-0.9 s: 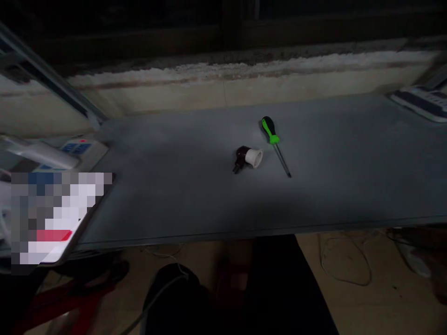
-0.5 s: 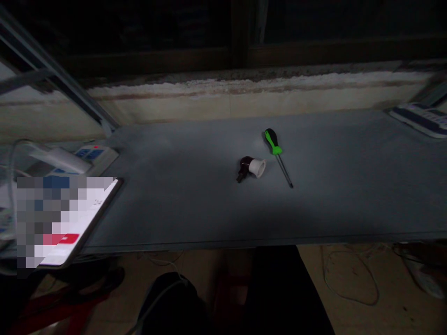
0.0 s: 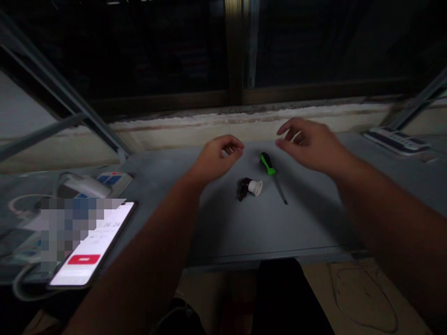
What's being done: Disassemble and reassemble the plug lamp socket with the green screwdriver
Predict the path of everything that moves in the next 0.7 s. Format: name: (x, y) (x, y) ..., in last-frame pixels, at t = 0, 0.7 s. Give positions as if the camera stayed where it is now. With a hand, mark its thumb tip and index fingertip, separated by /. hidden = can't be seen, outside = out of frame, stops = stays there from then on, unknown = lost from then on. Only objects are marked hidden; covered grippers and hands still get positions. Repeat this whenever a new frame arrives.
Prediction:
green and black screwdriver: (272, 173) (283, 158)
left hand: (242, 149)/(241, 143) (248, 187)/(258, 175)

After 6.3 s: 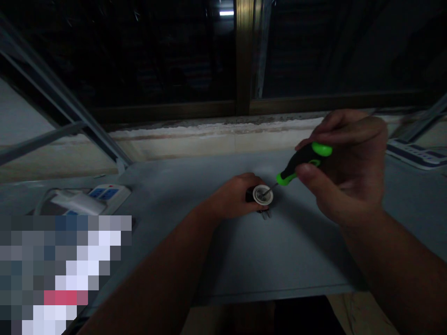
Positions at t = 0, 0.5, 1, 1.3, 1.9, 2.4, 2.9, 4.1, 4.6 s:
green and black screwdriver: (288, 174) (287, 167) (327, 160) (283, 187) (277, 191) (279, 183) (278, 182) (280, 174) (281, 178)
white lamp socket: (263, 195) (264, 195) (254, 179) (241, 179) (240, 183) (243, 183) stops
dark plug body with prongs: (263, 209) (263, 209) (261, 207) (261, 207) (261, 207) (261, 206) (258, 185) (259, 174) (263, 180)
left hand: (269, 210)/(268, 195) (269, 209)/(268, 194) (258, 190)/(257, 177) (244, 187)/(244, 177) (241, 196)/(248, 174) (252, 213)/(265, 190) (259, 197)/(262, 180) (261, 182)/(254, 166) (265, 180)/(262, 172)
right hand: (300, 175)/(324, 142) (310, 164)/(316, 141) (323, 141)/(324, 130) (272, 196)/(265, 192) (269, 197)/(263, 199) (275, 191)/(271, 191) (264, 201)/(263, 188) (266, 189)/(258, 169) (271, 188)/(258, 181)

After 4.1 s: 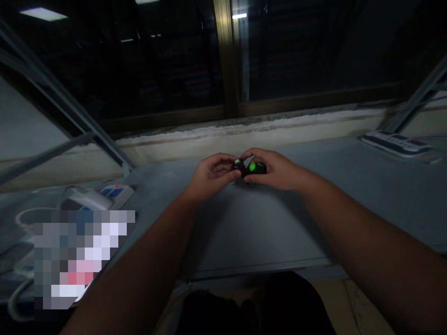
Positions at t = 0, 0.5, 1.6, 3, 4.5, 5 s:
green and black screwdriver: (259, 168) (261, 172) (277, 167) (278, 168) (271, 168) (272, 167)
dark plug body with prongs: (240, 168) (244, 174) (254, 200) stops
left hand: (242, 176)/(238, 162) (244, 173)/(244, 167) (260, 211)/(261, 202) stops
right hand: (247, 182)/(241, 165) (252, 181)/(242, 175) (283, 118)/(284, 139) (296, 119)/(277, 137) (281, 128)/(280, 133) (296, 120)/(279, 130)

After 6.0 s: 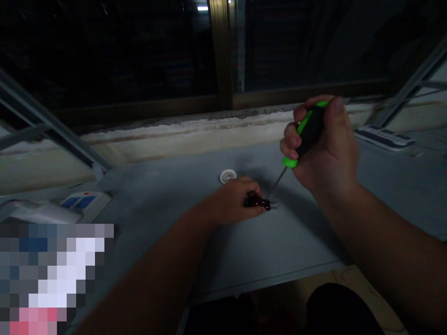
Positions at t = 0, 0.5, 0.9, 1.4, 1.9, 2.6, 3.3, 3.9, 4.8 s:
green and black screwdriver: (293, 157) (305, 142) (297, 150) (282, 174) (300, 192) stops
dark plug body with prongs: (258, 202) (259, 205) (259, 205) (252, 183) (246, 164) (248, 161) (248, 164) (248, 169) (256, 168)
left hand: (265, 212)/(264, 203) (258, 189)/(255, 191) (258, 196)/(259, 188) (259, 187)/(261, 184) (249, 165)/(245, 163) (251, 170)/(246, 163) (254, 175)/(245, 169) (255, 180)/(243, 174) (244, 174)/(234, 170)
right hand: (335, 98)/(308, 105) (353, 89)/(319, 96) (309, 108)/(312, 113) (270, 165)/(265, 153) (253, 176)/(249, 160) (250, 179)/(253, 170) (250, 183)/(257, 175) (251, 190)/(254, 180) (258, 183)/(254, 179)

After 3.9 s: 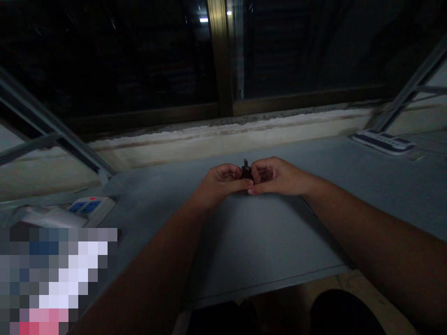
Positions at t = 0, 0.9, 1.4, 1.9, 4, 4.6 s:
dark plug body with prongs: (247, 174) (255, 173) (267, 172) (267, 173) (268, 171) (253, 172)
dark plug casing half: hidden (234, 173) (209, 173) (214, 182) (216, 182) hidden
left hand: (254, 185)/(243, 179) (243, 178)/(234, 175) (215, 179)/(214, 173) (215, 185)/(213, 181) (210, 174)/(212, 172) (247, 186)/(248, 163)
right hand: (250, 194)/(253, 184) (257, 187)/(254, 183) (264, 182)/(258, 176) (268, 180)/(261, 171) (274, 170)/(269, 168) (255, 165)/(253, 172)

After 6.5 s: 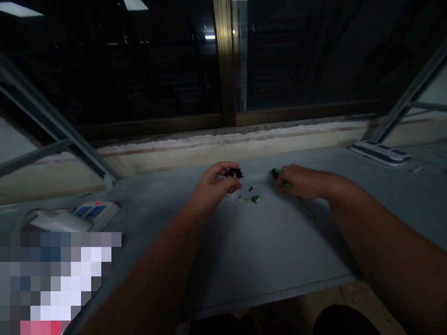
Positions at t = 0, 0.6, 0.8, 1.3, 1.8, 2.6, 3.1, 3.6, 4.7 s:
dark plug body with prongs: (234, 173) (246, 183) (248, 183) (245, 182) (230, 171) (233, 175) (234, 177) (240, 180) (240, 180)
small green switch with wires: (256, 199) (256, 199) (256, 199) (256, 199) (255, 198) (260, 176) (254, 175) (255, 180) (250, 180)
left hand: (239, 180)/(238, 167) (256, 195)/(256, 177) (257, 196)/(255, 174) (259, 193)/(254, 177) (236, 173)/(227, 160) (244, 176)/(237, 170) (244, 180)/(241, 172) (254, 188)/(249, 173) (250, 182)/(248, 173)

